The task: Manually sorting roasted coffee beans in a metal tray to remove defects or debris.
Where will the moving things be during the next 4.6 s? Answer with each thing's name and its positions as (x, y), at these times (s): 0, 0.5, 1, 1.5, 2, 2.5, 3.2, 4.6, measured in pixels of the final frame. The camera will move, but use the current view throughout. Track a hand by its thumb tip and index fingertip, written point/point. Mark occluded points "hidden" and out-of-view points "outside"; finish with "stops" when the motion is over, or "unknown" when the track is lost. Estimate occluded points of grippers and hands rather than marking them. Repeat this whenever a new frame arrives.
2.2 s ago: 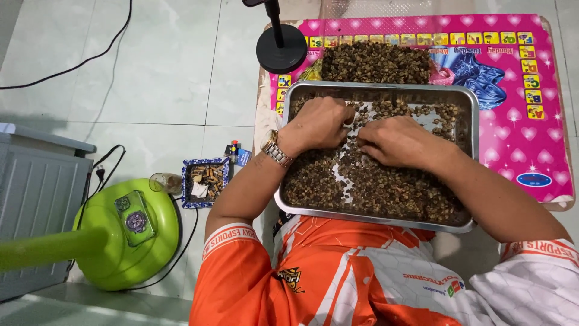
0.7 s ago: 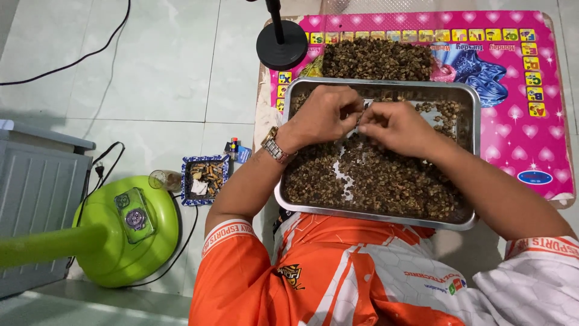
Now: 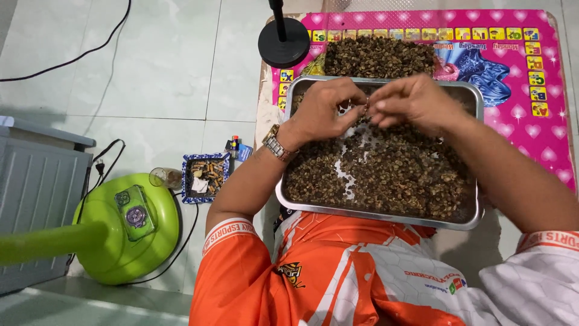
small dark coffee bean: (366, 107) (388, 71) hidden hidden hidden hidden hidden hidden
small dark coffee bean: hidden hidden hidden hidden (362, 125) (384, 59) hidden hidden
left hand: (363, 109)/(362, 106) (350, 130)/(355, 122) (344, 146)/(345, 138) (342, 141)/(342, 137) (347, 133)/(349, 133) (343, 130)/(347, 130) (343, 137)/(343, 133) (343, 136)/(345, 136)
right hand: (381, 104)/(375, 99) (395, 86)/(390, 75) (364, 156)/(360, 143) (367, 150)/(365, 147) (371, 133)/(372, 135) (390, 62)/(392, 64) (363, 152)/(360, 142) (390, 67)/(388, 52)

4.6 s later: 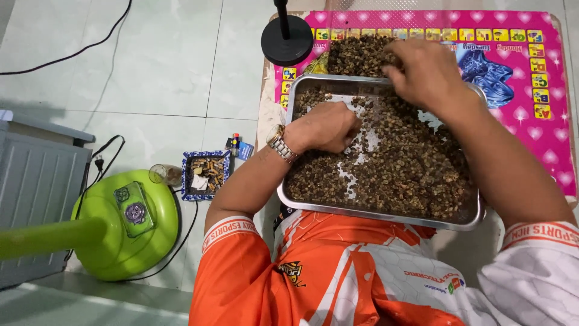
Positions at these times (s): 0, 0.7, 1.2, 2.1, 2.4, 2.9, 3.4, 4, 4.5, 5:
left hand: (343, 136)/(345, 136) (346, 116)/(341, 104) (346, 130)/(344, 125) (350, 128)/(349, 121) (350, 133)/(352, 124) (339, 133)/(347, 120) (336, 138)/(340, 129) (339, 157)/(341, 150) (343, 134)/(345, 137) (358, 62)/(357, 65)
right hand: (391, 66)/(389, 51) (359, 158)/(355, 154) (365, 151)/(359, 148) (373, 116)/(375, 106) (374, 150)/(375, 141) (400, 146)/(399, 114) (368, 170)/(367, 140) (370, 155)/(365, 153) (405, 50)/(405, 44) (364, 144)/(362, 137)

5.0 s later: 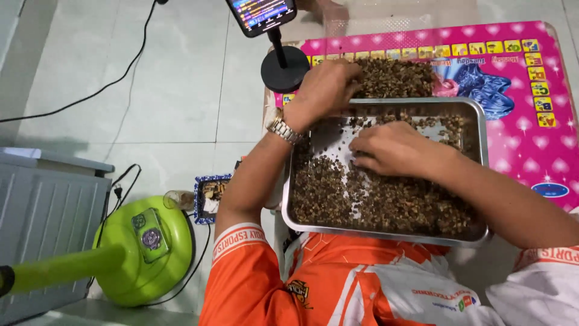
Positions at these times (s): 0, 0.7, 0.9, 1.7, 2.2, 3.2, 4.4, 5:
left hand: (353, 80)/(353, 82) (324, 186)/(335, 173) (334, 169)/(340, 169) (350, 155)/(355, 151) (345, 154)/(346, 150) (353, 145)/(347, 136) (349, 138)/(348, 133) (350, 149)/(345, 140)
right hand: (363, 158)/(361, 151) (374, 193)/(366, 184) (374, 184)/(368, 181) (395, 85)/(395, 63) (379, 163)/(377, 149) (356, 190)/(347, 178) (395, 84)/(392, 79) (363, 181)/(360, 162)

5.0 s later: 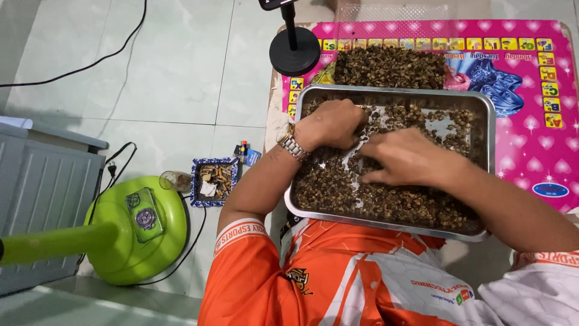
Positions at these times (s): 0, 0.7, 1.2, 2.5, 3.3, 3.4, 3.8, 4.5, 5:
left hand: (355, 140)/(350, 131) (352, 138)/(353, 132) (351, 135)/(350, 134) (365, 124)/(365, 119) (365, 124)/(363, 120) (364, 125)/(363, 120) (365, 129)/(366, 124) (363, 130)/(365, 128) (358, 129)/(365, 125)
right hand: (367, 173)/(365, 154) (366, 163)/(363, 162) (375, 138)/(372, 139) (351, 196)/(345, 176) (333, 185)/(319, 179) (345, 174)/(331, 175) (376, 146)/(370, 148) (368, 149)/(370, 148) (413, 65)/(404, 63)

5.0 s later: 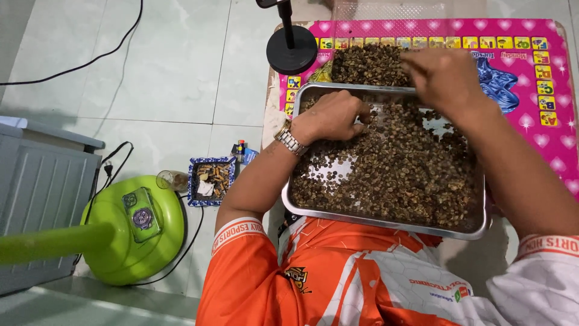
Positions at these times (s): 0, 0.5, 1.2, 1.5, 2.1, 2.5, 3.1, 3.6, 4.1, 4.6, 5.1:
right hand: (410, 63)/(401, 61) (347, 167)/(350, 157) (349, 166)/(341, 168) (356, 154)/(356, 158) (372, 118)/(375, 122) (396, 63)/(391, 60) (402, 64)/(397, 47) (407, 60)/(399, 57) (407, 57)/(395, 57) (399, 63)/(394, 56) (311, 197)/(314, 171)

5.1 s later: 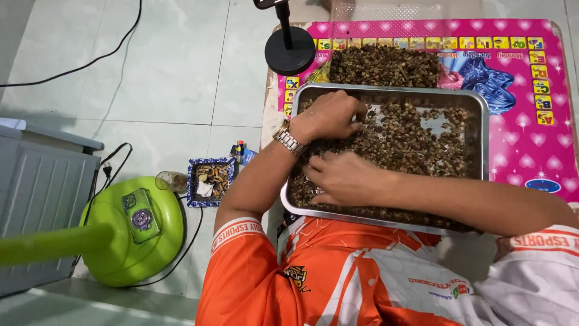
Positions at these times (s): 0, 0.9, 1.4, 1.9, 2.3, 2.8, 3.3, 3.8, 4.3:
small dark coffee bean: hidden hidden hidden hidden hidden (362, 134) (361, 131) (377, 93) hidden
left hand: (357, 126)/(358, 123) (357, 125)/(357, 122) (350, 123)/(358, 121) (354, 140)/(351, 130) (348, 142)/(348, 135) (354, 131)/(351, 130) (352, 131)/(351, 131) (352, 130)/(350, 129) (357, 135)/(353, 129)
right hand: (310, 197)/(313, 170) (389, 95)/(388, 97) (388, 115)/(389, 106) (363, 158)/(372, 134) (368, 150)/(367, 146) (369, 139)/(370, 136) (371, 136)/(369, 134) (388, 91)/(383, 93) (386, 122)/(390, 110)

